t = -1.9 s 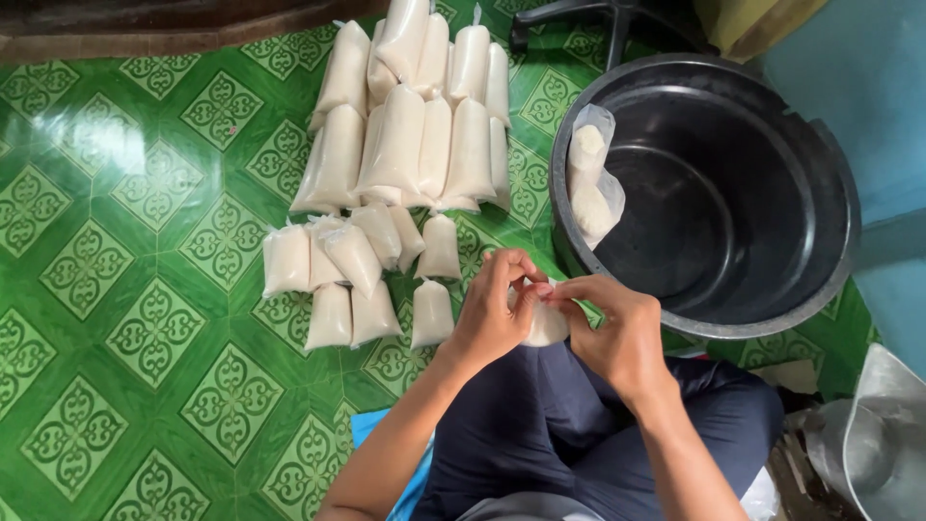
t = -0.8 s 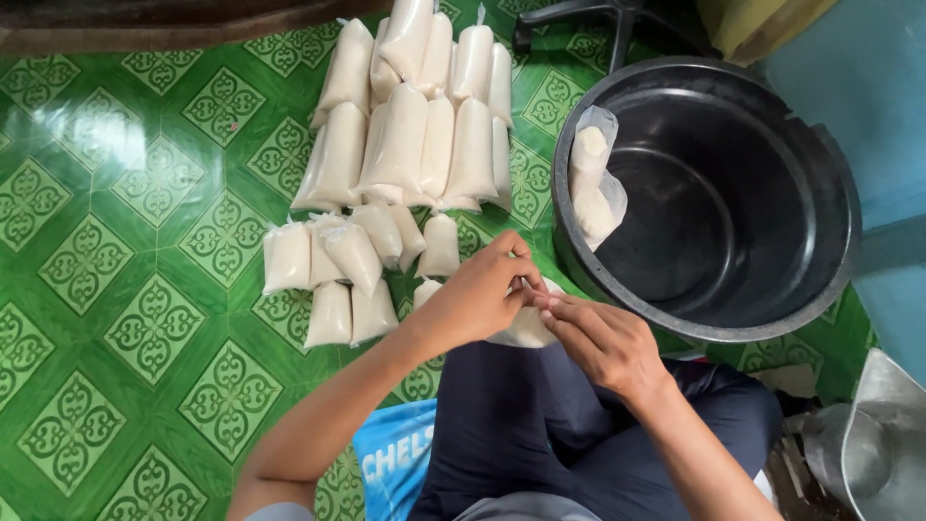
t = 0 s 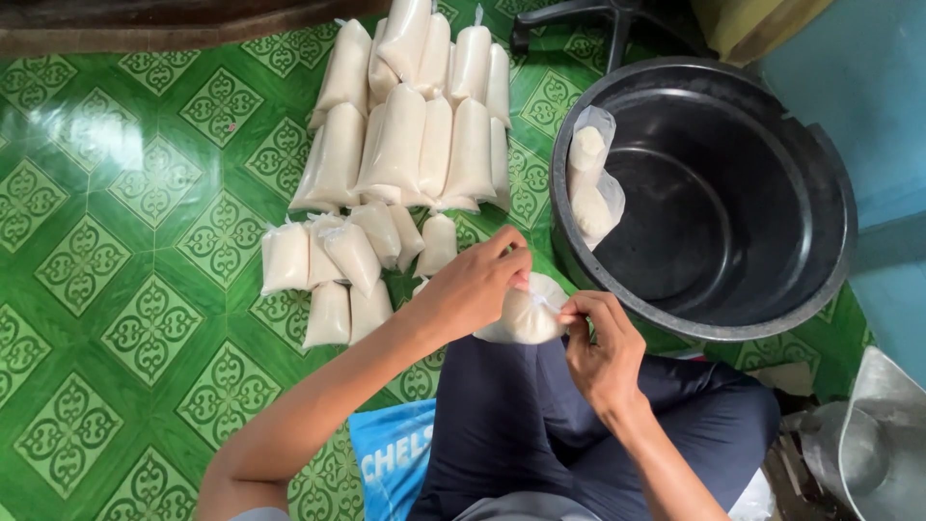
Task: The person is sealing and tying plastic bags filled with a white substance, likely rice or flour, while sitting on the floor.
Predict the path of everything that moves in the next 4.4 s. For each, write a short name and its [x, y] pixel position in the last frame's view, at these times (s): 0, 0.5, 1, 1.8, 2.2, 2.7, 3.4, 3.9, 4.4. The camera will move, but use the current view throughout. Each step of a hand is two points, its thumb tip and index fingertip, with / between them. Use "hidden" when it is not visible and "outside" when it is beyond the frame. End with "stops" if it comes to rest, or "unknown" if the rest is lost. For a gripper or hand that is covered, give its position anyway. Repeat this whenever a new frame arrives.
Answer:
large knotted bag of white grains: [527, 314] [522, 319] [526, 322] [517, 311] [539, 331] [576, 311] [646, 251] [520, 341] [413, 242]
left hand: [514, 274]/[511, 282] [540, 318]/[534, 296] [524, 282]/[524, 294] [537, 336]/[522, 260] [563, 360]/[537, 293] [558, 392]/[539, 359] [526, 410]/[539, 360] [482, 415]/[519, 360] [433, 300]/[407, 256]
right hand: [566, 300]/[563, 311] [544, 311]/[550, 305] [541, 307]/[552, 316] [548, 309]/[549, 310] [576, 356]/[553, 363] [617, 285]/[531, 267] [580, 327]/[616, 219] [507, 346]/[480, 390] [476, 326]/[509, 275]

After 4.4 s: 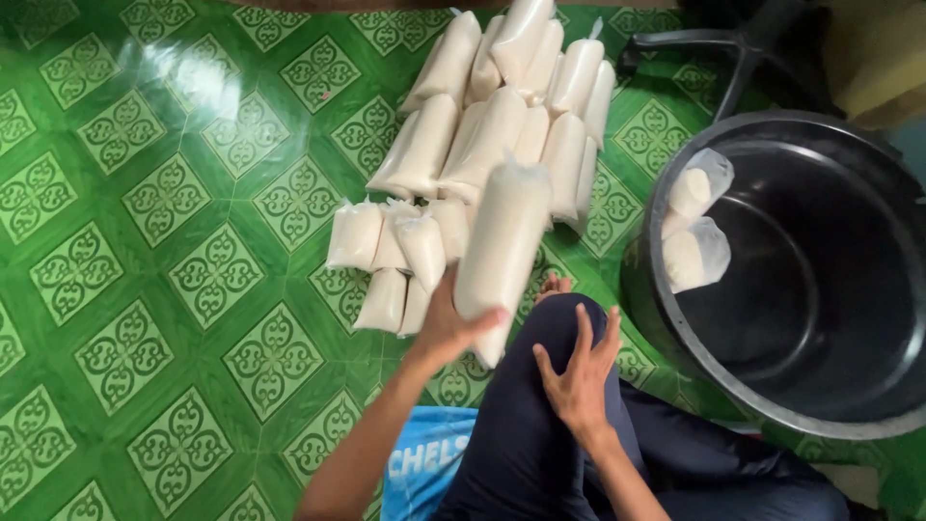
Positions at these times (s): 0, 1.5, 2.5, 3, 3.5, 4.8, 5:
large knotted bag of white grains: [501, 253] [441, 140] stops
open plastic bag of white grains: [692, 256] [692, 256] [685, 251] [754, 266] [703, 326] [593, 316] [592, 304]
left hand: [510, 316]/[487, 264] [577, 300]/[579, 286] [592, 305]/[587, 289] [585, 302]/[578, 287] [645, 407]/[616, 282] [622, 359]/[583, 298] [625, 367]/[583, 305]
right hand: [536, 347]/[584, 305] [553, 363]/[558, 333] [688, 272]/[690, 266] [778, 270]/[770, 264] [751, 305]/[748, 303] [577, 347]/[589, 324] [587, 353]/[599, 324]

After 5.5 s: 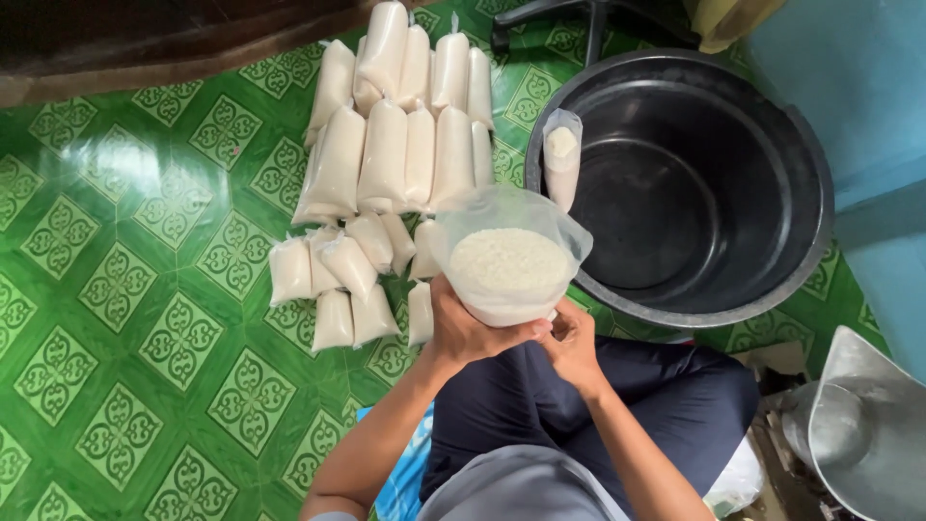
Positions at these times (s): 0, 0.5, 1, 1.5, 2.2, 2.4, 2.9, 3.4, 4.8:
open plastic bag of white grains: [509, 271] [489, 273] [567, 250] [597, 254] [577, 254] [558, 264] [539, 274] [502, 280] [509, 289]
left hand: [540, 325]/[487, 256] [537, 343]/[442, 261] [591, 327]/[544, 220] [514, 338]/[537, 270] [535, 377]/[528, 231] [545, 352]/[519, 233] [511, 350]/[507, 244] [472, 317]/[485, 254] [514, 324]/[493, 276]
right hand: [520, 327]/[525, 302] [530, 343]/[537, 312] [532, 339]/[503, 257] [566, 328]/[534, 257] [609, 296]/[583, 242] [594, 299]/[573, 250] [591, 288]/[577, 249] [522, 289]/[513, 263] [579, 290]/[524, 256]

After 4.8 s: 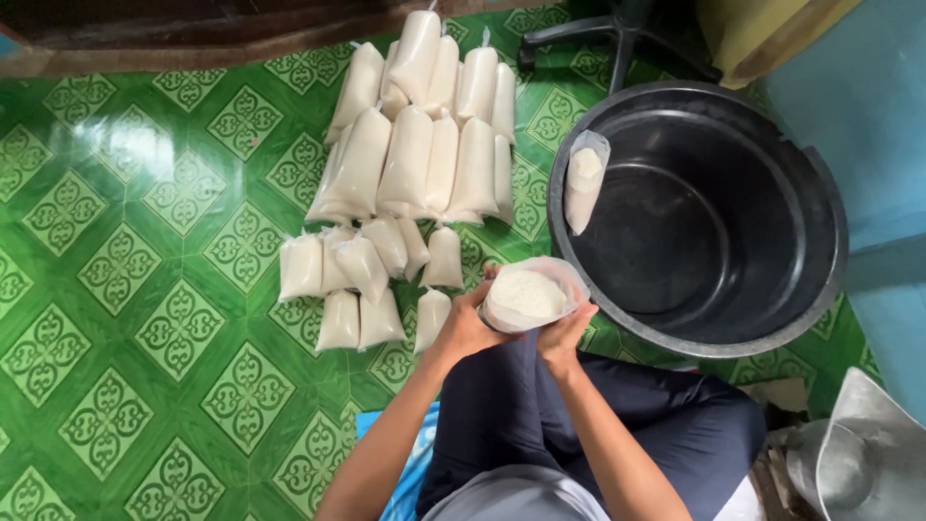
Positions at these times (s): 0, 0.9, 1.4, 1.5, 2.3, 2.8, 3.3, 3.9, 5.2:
open plastic bag of white grains: [527, 298] [523, 291] [532, 311] [528, 315] [531, 315] [525, 306] [522, 310] [530, 306] [555, 324]
left hand: [526, 335]/[509, 285] [509, 333]/[488, 273] [514, 369]/[504, 278] [526, 382]/[502, 276] [537, 388]/[528, 282] [551, 333]/[528, 277] [543, 325]/[533, 290] [525, 292]/[523, 289] [581, 379]/[565, 282]
right hand: [598, 306]/[545, 268] [517, 329]/[529, 313] [507, 344]/[528, 301] [509, 343]/[522, 310] [599, 318]/[526, 285] [564, 352]/[559, 284] [573, 304]/[585, 311] [545, 330]/[537, 262] [594, 271]/[574, 280]

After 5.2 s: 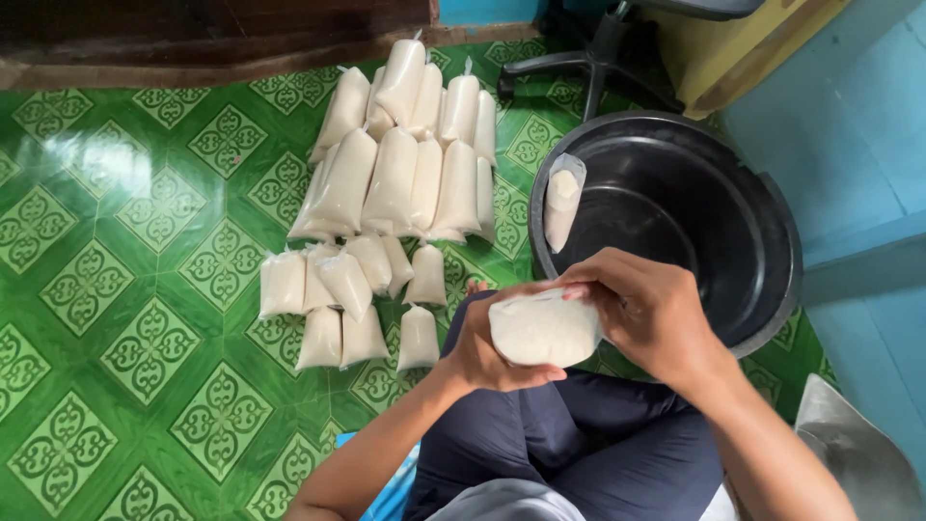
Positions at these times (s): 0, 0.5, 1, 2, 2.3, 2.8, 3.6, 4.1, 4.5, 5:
open plastic bag of white grains: [543, 329] [544, 336] [551, 343] [539, 349] [538, 349] [541, 351] [535, 350] [533, 355] [536, 355] [535, 377]
left hand: [567, 382]/[552, 291] [559, 374]/[541, 309] [565, 384]/[546, 318] [552, 385]/[539, 324] [549, 389]/[537, 327] [554, 391]/[539, 332] [544, 388]/[532, 324] [544, 390]/[534, 331] [556, 391]/[544, 336] [572, 409]/[545, 361]
right hand: [580, 278]/[562, 286] [624, 335]/[613, 287] [623, 334]/[621, 322] [623, 361]/[627, 354] [637, 393]/[595, 326] [604, 382]/[613, 303] [620, 389]/[582, 327] [626, 362]/[600, 341] [514, 378]/[579, 235] [535, 333]/[577, 332]

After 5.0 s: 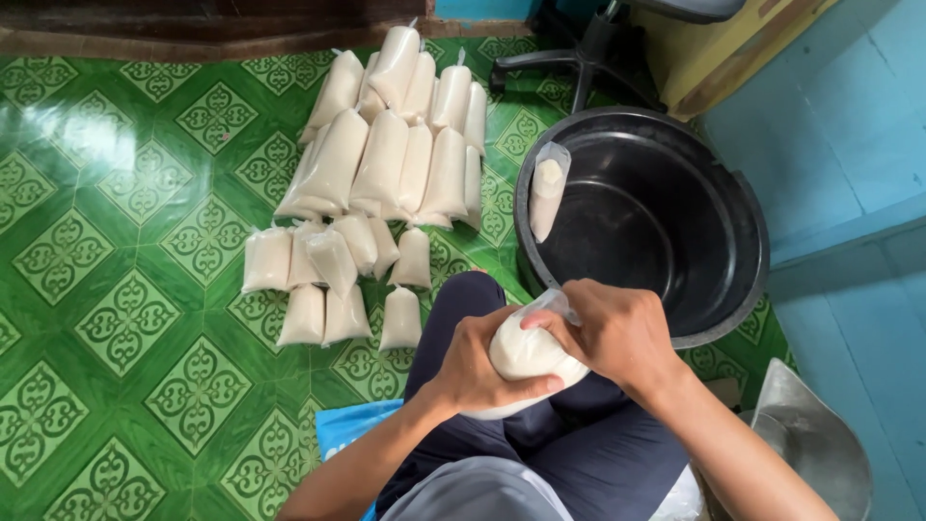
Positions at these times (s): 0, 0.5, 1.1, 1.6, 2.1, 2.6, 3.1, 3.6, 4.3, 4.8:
open plastic bag of white grains: [530, 355] [540, 391] [554, 415] [561, 369] [556, 391] [561, 406] [530, 320] [492, 302] [496, 313] [503, 319]
left hand: [565, 385]/[540, 341] [549, 429]/[548, 360] [555, 459]/[550, 401] [570, 402]/[559, 345] [561, 419]/[556, 363] [562, 440]/[562, 370] [543, 356]/[518, 311] [514, 323]/[476, 282] [516, 347]/[470, 264] [522, 351]/[504, 285]
right hand: [533, 312]/[571, 313] [568, 326]/[603, 346] [584, 357]/[637, 372] [563, 373]/[571, 246] [538, 334]/[574, 336] [555, 328]/[614, 342] [608, 280]/[616, 220] [520, 354]/[512, 294] [530, 286]/[484, 287] [544, 341]/[508, 291]

